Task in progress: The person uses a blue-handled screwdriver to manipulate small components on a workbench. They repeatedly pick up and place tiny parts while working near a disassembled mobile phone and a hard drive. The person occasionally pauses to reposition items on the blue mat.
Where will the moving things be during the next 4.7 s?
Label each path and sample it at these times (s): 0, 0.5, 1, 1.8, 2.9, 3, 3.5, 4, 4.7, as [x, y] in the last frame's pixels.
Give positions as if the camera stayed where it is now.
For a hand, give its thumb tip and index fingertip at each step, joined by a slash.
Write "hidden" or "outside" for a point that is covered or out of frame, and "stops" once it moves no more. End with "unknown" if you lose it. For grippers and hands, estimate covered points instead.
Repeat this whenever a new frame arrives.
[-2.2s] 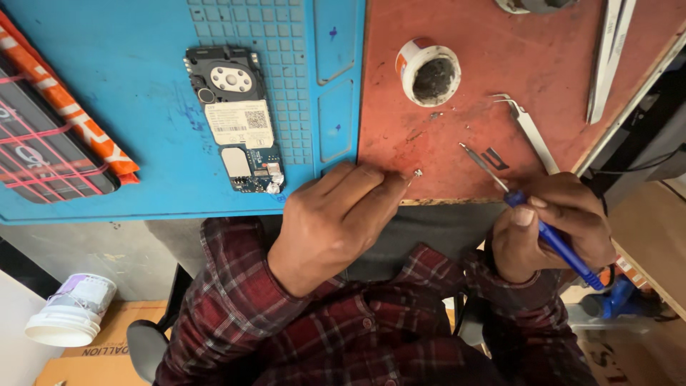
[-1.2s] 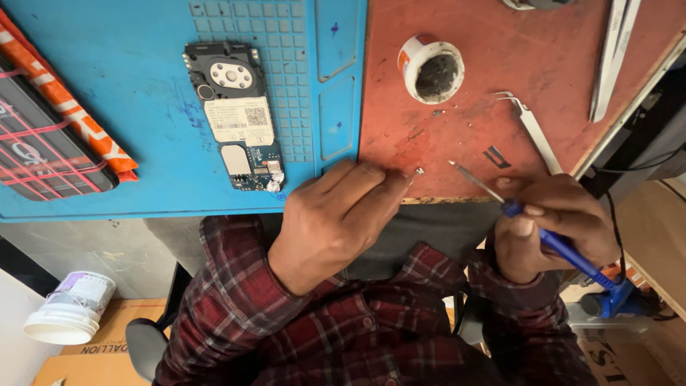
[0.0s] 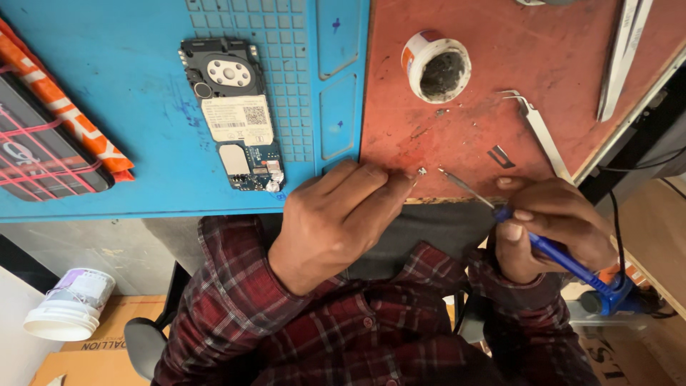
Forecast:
right hand: [506, 220]/[530, 214] [502, 235]/[522, 223] [494, 230]/[519, 219] [491, 227]/[515, 217] [492, 227]/[513, 216] [491, 227]/[515, 216] [493, 230]/[515, 217] [498, 227]/[519, 216] [495, 224]/[516, 214]

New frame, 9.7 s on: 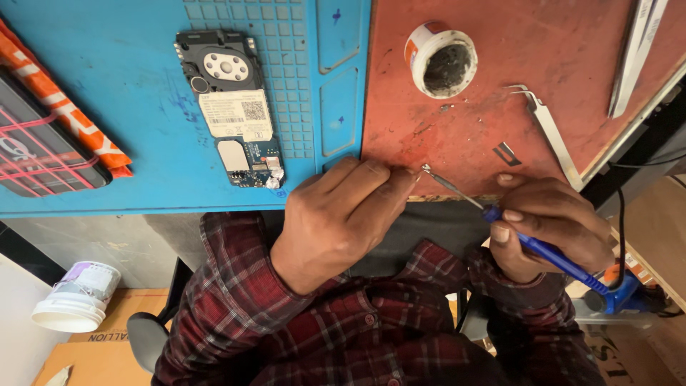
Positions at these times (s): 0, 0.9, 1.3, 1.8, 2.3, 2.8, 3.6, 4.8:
blue-handled soldering iron: [509, 226] [510, 226] [508, 226] [525, 223] [523, 221] [524, 225] [508, 226] [509, 227]
right hand: [497, 226]/[523, 214] [497, 223]/[520, 215] [494, 225]/[517, 213] [522, 218]/[539, 213] [515, 214]/[536, 210] [530, 219]/[546, 217] [497, 228]/[521, 217] [499, 230]/[522, 216]

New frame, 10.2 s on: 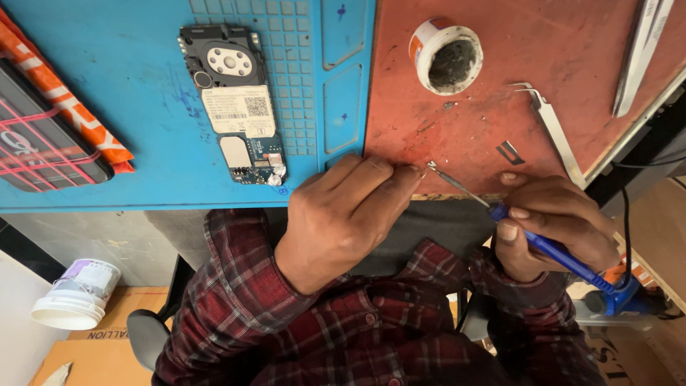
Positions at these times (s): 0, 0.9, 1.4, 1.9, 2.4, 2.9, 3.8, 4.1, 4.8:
blue-handled soldering iron: [514, 223] [556, 210] [492, 194] [494, 193] [532, 198] [657, 212] [570, 152] [558, 203] [495, 213]
small razor blade piece: [510, 152] [510, 152] [510, 152] [510, 152] [510, 152] [510, 152] [493, 172] [483, 216] [435, 217]
short thin wire: [424, 172] [423, 171] [425, 171] [404, 183] hidden hidden hidden hidden hidden
left hand: [403, 181]/[411, 168] [412, 178]/[408, 168] [395, 186]/[411, 166] [385, 196]/[389, 181] [390, 189]/[387, 178] [391, 188]/[382, 182] [381, 201]/[379, 186] [368, 209]/[374, 197] [376, 213]/[380, 200]
right hand: [503, 225]/[525, 212] [535, 259]/[535, 212] [453, 222]/[458, 201] [459, 216]/[461, 198] [474, 212]/[491, 209] [559, 190]/[597, 210] [511, 165]/[522, 173] [517, 198]/[504, 210] [457, 205]/[458, 211]

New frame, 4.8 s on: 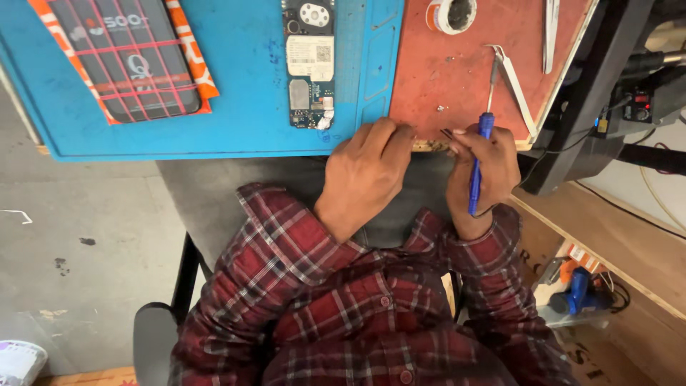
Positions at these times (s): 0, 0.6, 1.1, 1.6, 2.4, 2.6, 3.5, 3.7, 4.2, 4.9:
blue-handled soldering iron: [486, 128] [468, 151] [465, 149] [482, 136] [443, 135] [439, 132] [537, 140] [540, 115] [479, 156] [462, 158]
small razor blade piece: [448, 135] [427, 147] hidden hidden hidden hidden hidden hidden [480, 89] [480, 89]
left hand: [402, 146]/[407, 130] [416, 144]/[416, 124] [421, 138]/[416, 136] [414, 144]/[419, 125] [402, 142]/[399, 141] [398, 139]/[393, 144] [383, 145]/[380, 140] [390, 147]/[388, 139] [418, 164]/[418, 155] [408, 171]/[407, 160]
right hand: [457, 134]/[461, 131] [442, 152]/[445, 152] [424, 151]/[444, 156] [464, 148]/[463, 147] [427, 144]/[434, 147] [424, 144]/[431, 146] [497, 121]/[519, 146] [513, 99]/[522, 110] [433, 170]/[472, 174] [441, 154]/[458, 170]

